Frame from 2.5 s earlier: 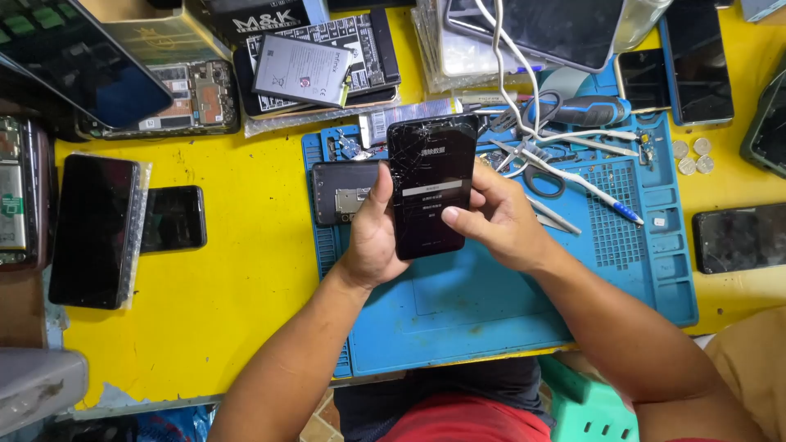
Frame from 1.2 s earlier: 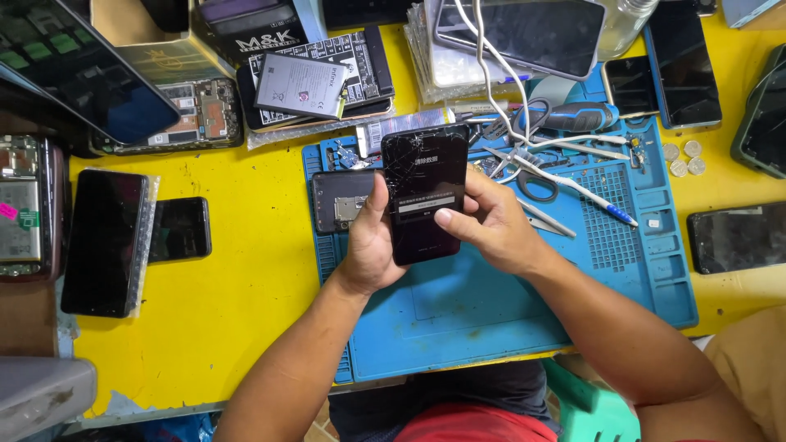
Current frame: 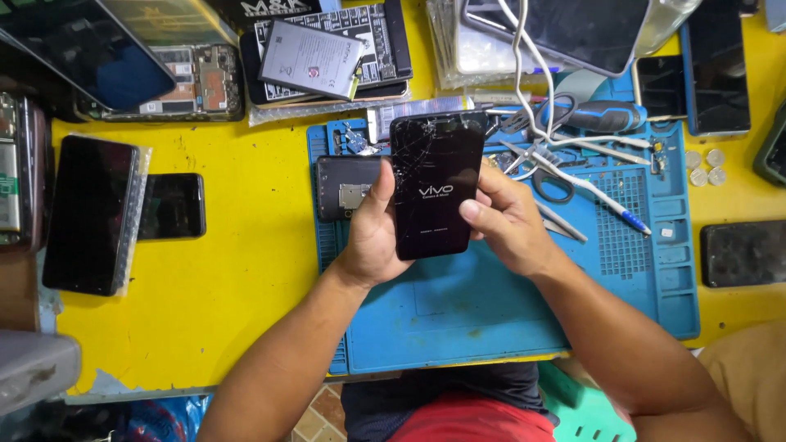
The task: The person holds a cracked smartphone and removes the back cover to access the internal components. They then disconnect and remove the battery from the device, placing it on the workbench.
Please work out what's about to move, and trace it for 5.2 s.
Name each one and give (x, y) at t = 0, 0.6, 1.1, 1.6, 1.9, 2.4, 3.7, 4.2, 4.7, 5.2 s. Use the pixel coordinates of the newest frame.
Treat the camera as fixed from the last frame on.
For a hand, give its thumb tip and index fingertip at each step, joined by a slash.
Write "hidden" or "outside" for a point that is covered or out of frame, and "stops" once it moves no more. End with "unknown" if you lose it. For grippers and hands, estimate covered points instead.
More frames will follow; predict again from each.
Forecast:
left hand: (393, 172)/(459, 157) (385, 179)/(450, 165) (396, 176)/(459, 169) (403, 177)/(466, 168) (410, 176)/(470, 164) (404, 176)/(467, 167) (403, 176)/(463, 165) (393, 168)/(454, 159) stops
right hand: (462, 203)/(460, 206) (471, 207)/(456, 194) (449, 211)/(443, 188) (459, 201)/(452, 192) (464, 198)/(452, 187) (467, 193)/(453, 185) (458, 200)/(453, 190) (456, 207)/(449, 190) (453, 205)/(450, 186) (450, 210)/(450, 194)

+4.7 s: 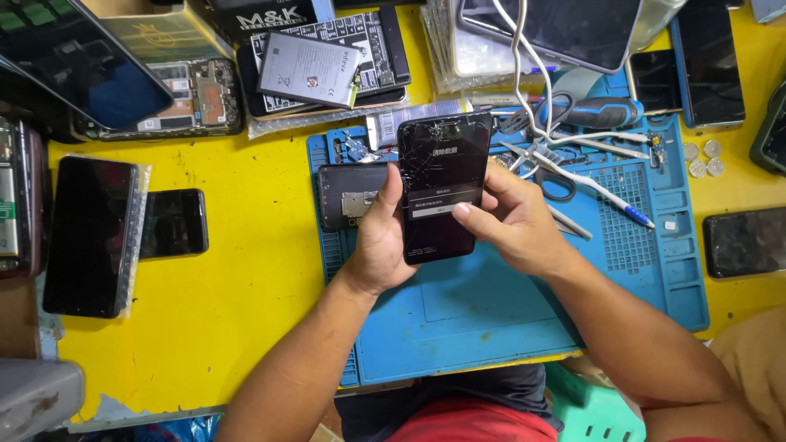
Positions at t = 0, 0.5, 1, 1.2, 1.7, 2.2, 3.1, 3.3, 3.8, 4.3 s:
cracked black Vivo smartphone: (442, 188) (443, 188) (442, 188) (443, 188) (452, 195) (446, 191) (443, 192) (447, 193) (472, 164) (455, 154)
left hand: (399, 175)/(462, 163) (398, 174)/(463, 163) (398, 176)/(461, 166) (398, 172)/(462, 164) (415, 183)/(473, 174) (403, 176)/(469, 164) (400, 175)/(470, 162) (404, 173)/(480, 159) (473, 192)/(464, 184) (461, 179)/(445, 196)
right hand: (458, 207)/(453, 189) (455, 213)/(454, 196) (453, 215)/(457, 202) (453, 214)/(454, 199) (472, 192)/(458, 203) (478, 193)/(461, 190) (468, 194)/(468, 201) (472, 186)/(469, 196) (496, 169)/(484, 170) (476, 174)/(474, 165)

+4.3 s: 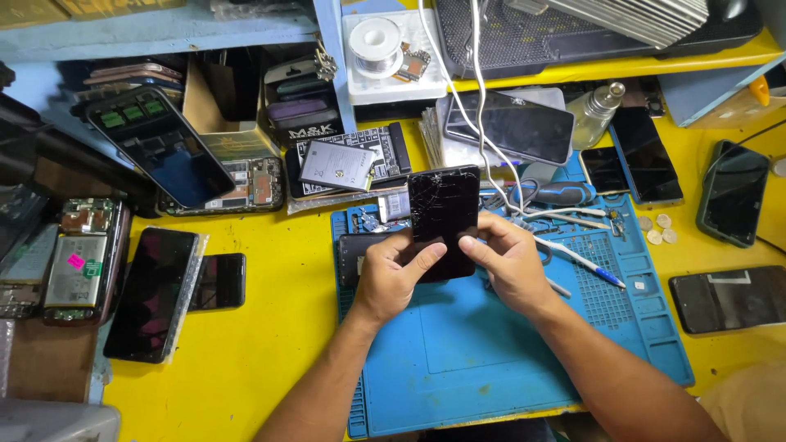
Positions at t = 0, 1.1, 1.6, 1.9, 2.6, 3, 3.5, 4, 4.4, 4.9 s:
left hand: (447, 241)/(436, 255) (441, 240)/(437, 238) (440, 243)/(431, 249) (442, 241)/(435, 251) (434, 244)/(437, 248) (436, 244)/(437, 250) (433, 245)/(436, 252) (435, 242)/(435, 251) (434, 246)/(437, 245) (434, 241)/(435, 253)

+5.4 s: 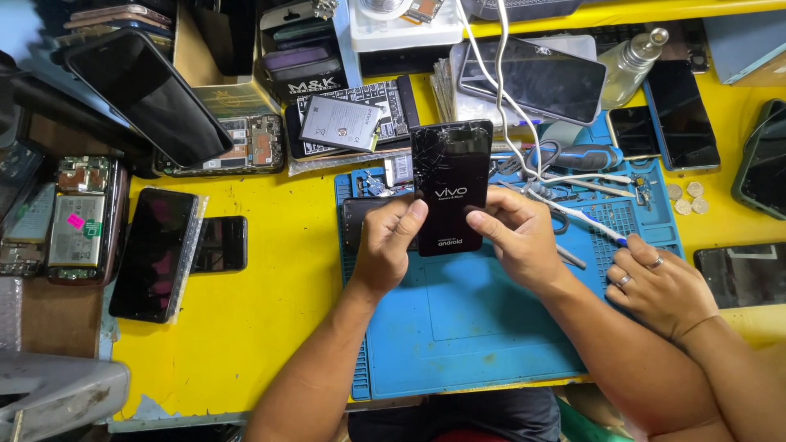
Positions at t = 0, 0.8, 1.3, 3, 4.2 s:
cracked black Vivo smartphone: (451, 188) (492, 161) (489, 162) (374, 152) (383, 162)
white and blue toothbrush: (582, 217) (582, 217) (582, 217) (468, 283) (484, 316)
left hand: (418, 208)/(428, 235) (388, 186)/(411, 190) (376, 182)/(399, 181) (378, 186)/(383, 180) (387, 191)/(393, 184)
right hand: (469, 213)/(465, 202) (499, 192)/(498, 181) (496, 194)/(496, 182) (507, 314)/(469, 287) (525, 356)/(485, 323)

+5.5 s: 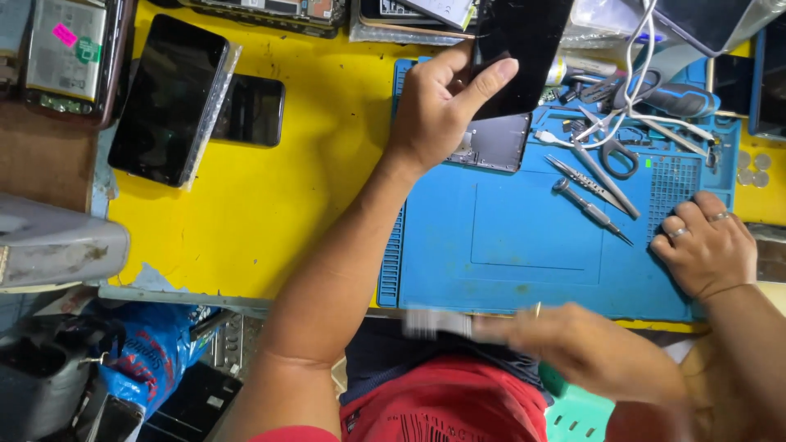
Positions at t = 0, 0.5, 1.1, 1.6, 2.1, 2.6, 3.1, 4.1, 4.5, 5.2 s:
cracked black Vivo smartphone: (518, 47) (522, 49) (529, 5) outside outside (502, 3) (504, 14) (543, 116) (560, 149) (559, 158)
white and blue toothbrush: (469, 325) (442, 359) (572, 173) (652, 184) stops
white charging cable: (628, 113) (628, 113) (628, 113) (637, 105) (623, 104) (629, 100) (736, 37) (720, 63) (736, 77) (716, 80)
left hand: (509, 66)/(512, 58) (512, 69)/(506, 76) (519, 60)/(518, 63) (511, 49)/(512, 47) (529, 54)/(521, 48) (520, 51)/(520, 37) (520, 57)/(520, 36) (539, 71)/(583, 82) (516, 90)/(603, 151) (556, 127)/(605, 144)
right hand: (520, 337)/(476, 320) (702, 219)/(700, 219) (688, 199)/(676, 189) (726, 127)/(721, 119) (712, 129)/(710, 128) (738, 122)/(727, 119) (637, 110)/(639, 85) (564, 155)/(573, 139) (597, 143)/(615, 133) (590, 147)/(598, 140)

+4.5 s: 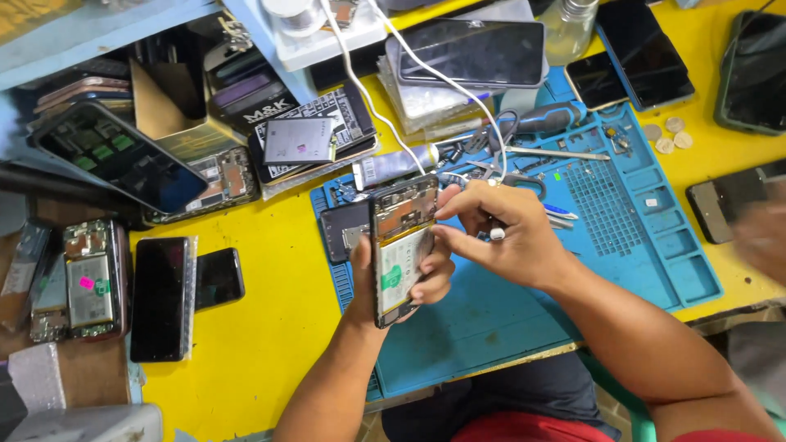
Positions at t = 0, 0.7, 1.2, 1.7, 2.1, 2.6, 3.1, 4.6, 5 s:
cracked black Vivo smartphone: (403, 248) (414, 250) (412, 251) (410, 249) (407, 246) (407, 237) (400, 179) (410, 181) (408, 184)
white charging cable: (501, 145) (504, 142) (501, 138) (499, 137) (498, 134) (492, 133) (485, 132) (477, 127) (479, 127)
left hand: (342, 227)/(446, 230) (377, 244)/(456, 217) (377, 242)/(452, 225) (367, 226)/(441, 250) (364, 227)/(445, 224) (382, 226)/(427, 177) (401, 207)/(370, 152) (413, 222)/(410, 216) (415, 225)/(414, 217)
right hand: (437, 227)/(438, 220) (445, 225)/(444, 220) (443, 228)/(444, 221) (440, 227)/(443, 223) (437, 224)/(436, 215) (438, 218)/(437, 207) (434, 204)/(425, 198) (441, 201)/(434, 191) (442, 202)/(434, 190)

